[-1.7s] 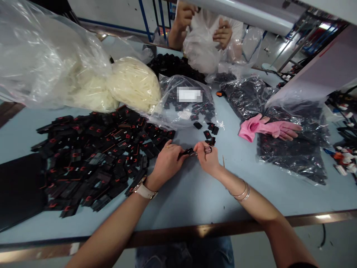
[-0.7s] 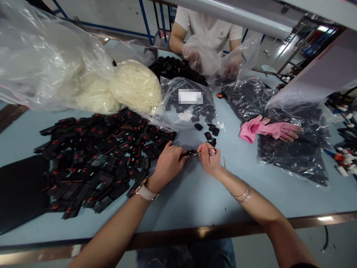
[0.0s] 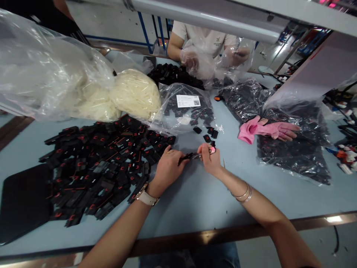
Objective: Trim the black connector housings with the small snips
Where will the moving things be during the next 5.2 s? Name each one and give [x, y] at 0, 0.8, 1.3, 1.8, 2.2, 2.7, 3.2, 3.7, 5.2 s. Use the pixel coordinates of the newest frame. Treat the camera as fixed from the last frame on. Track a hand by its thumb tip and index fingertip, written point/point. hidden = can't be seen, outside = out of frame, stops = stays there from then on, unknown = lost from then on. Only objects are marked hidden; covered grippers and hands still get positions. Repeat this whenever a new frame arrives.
small metal snips: [205, 153] [223, 138] [238, 131] [217, 135] [211, 141] [230, 129] [226, 131] [230, 129] [197, 155]
black connector housing: hidden hidden hidden hidden [198, 146] [195, 164] [195, 164] [195, 164] [188, 158]
left hand: [186, 159]/[184, 161] [150, 143]/[146, 130] [174, 152]/[179, 143] [184, 158]/[185, 146] [189, 158]/[190, 148] [195, 166]/[193, 164] [195, 167]/[193, 164] [195, 167]/[193, 164] [189, 159]/[188, 160]
right hand: [203, 144]/[198, 154] [229, 129]/[219, 137] [239, 122]/[232, 131] [213, 135]/[213, 134] [203, 145]/[202, 143] [224, 129]/[223, 130] [224, 132]/[225, 135] [228, 131]/[226, 131] [194, 156]/[188, 156]

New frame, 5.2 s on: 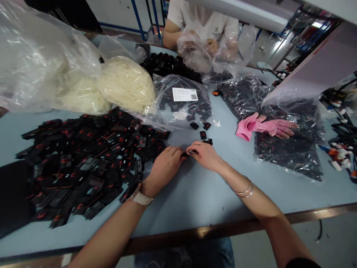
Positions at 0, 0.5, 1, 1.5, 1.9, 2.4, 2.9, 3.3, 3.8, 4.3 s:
small metal snips: [194, 152] [196, 154] [195, 158] [197, 152] [195, 153] [193, 157] [202, 153] [204, 152] [202, 153] [200, 153]
right hand: [191, 152]/[185, 152] [194, 154]/[186, 151] [196, 157]/[186, 154] [194, 152]/[187, 154] [194, 155]/[186, 147] [192, 153]/[185, 147] [195, 150]/[188, 146] [204, 143]/[196, 152] [201, 145]/[193, 153] [196, 146]/[191, 154]

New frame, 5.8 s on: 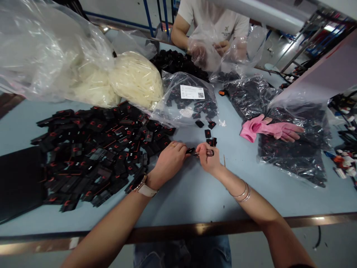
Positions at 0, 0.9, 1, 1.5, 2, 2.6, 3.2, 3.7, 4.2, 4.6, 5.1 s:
small metal snips: [204, 153] [205, 155] [204, 154] [212, 151] [226, 138] [221, 134] [209, 142] [233, 124] [227, 124] [228, 123] [229, 126]
black connector housing: hidden hidden hidden hidden [211, 144] [211, 144] [194, 150] [191, 153] [193, 147] stops
left hand: [189, 153]/[186, 154] [189, 153]/[186, 154] [189, 153]/[187, 154] [189, 154]/[186, 153] [156, 133]/[150, 137] [177, 144]/[176, 131] [192, 154]/[191, 148] [190, 155]/[189, 155] [193, 150]/[191, 148] stops
right hand: [200, 147]/[196, 153] [200, 148]/[196, 154] [200, 148]/[195, 154] [211, 142]/[203, 150] [228, 130]/[220, 136] [214, 135]/[221, 141] [198, 153]/[198, 147] [230, 126]/[229, 125] [225, 126]/[226, 128] [225, 128]/[225, 130] [221, 130]/[221, 130]

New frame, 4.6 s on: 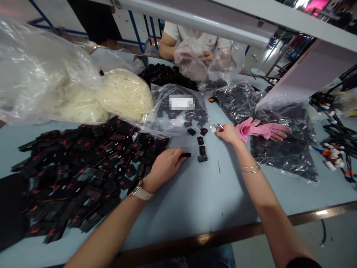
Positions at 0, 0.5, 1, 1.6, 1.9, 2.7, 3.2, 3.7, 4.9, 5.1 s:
small metal snips: [220, 127] [220, 130] [197, 152] [196, 153] [196, 151] [195, 153] [198, 152] [197, 151] [192, 154] [192, 154]
right hand: [218, 133]/[218, 134] [213, 135]/[213, 135] [191, 155]/[187, 154] [191, 156]/[186, 155] [192, 154]/[188, 155] [189, 155]/[187, 155] [192, 156]/[191, 156] [192, 156]/[189, 156] [189, 157]/[184, 150] [191, 157]/[185, 149]

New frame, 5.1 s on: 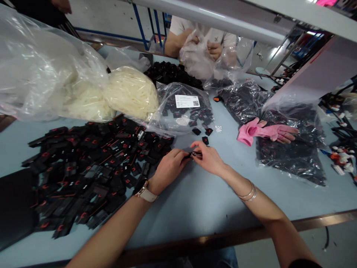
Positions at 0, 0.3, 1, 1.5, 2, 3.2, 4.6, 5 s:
small metal snips: [196, 154] [194, 156] [200, 154] [199, 153] [197, 155] [210, 145] [201, 155] [200, 155]
right hand: [195, 157]/[190, 149] [194, 158]/[187, 150] [194, 156]/[193, 154] [194, 156]/[193, 158] [194, 156]/[191, 155] [201, 142]/[194, 145] [194, 149]/[191, 156] [194, 150]/[192, 157]

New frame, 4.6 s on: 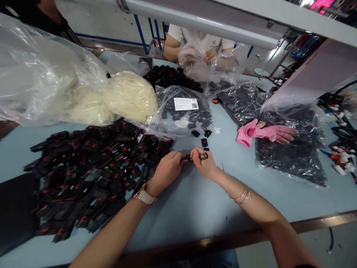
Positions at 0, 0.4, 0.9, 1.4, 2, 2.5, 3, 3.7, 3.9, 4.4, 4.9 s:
small metal snips: [200, 156] [199, 157] [202, 155] [203, 155] [200, 156] [202, 156] [216, 145] [214, 146] [209, 156] [204, 155] [224, 131]
black connector housing: [186, 158] [186, 157] [188, 157] [188, 157] [187, 157] [188, 157] [187, 152] [167, 143] hidden hidden hidden
black connector housing: [206, 162] [206, 162] [206, 162] [206, 162] [206, 162] [206, 162] [206, 162] [206, 162] [207, 161] [194, 164] [194, 164]
left hand: [185, 159]/[184, 162] [185, 159]/[184, 161] [186, 159]/[184, 161] [185, 159]/[183, 161] [185, 159]/[183, 161] [185, 159]/[183, 161] [182, 157]/[187, 153] [163, 146]/[164, 141] [180, 156]/[181, 154] [191, 167]/[193, 164] [192, 166]/[193, 163]
right hand: [193, 151]/[190, 158] [193, 152]/[191, 159] [197, 149]/[194, 157] [198, 149]/[193, 156] [195, 150]/[192, 158] [197, 149]/[193, 157] [213, 138]/[209, 142] [208, 151]/[209, 150] [209, 165]/[207, 162] [197, 158]/[197, 160] [221, 131]/[221, 134]

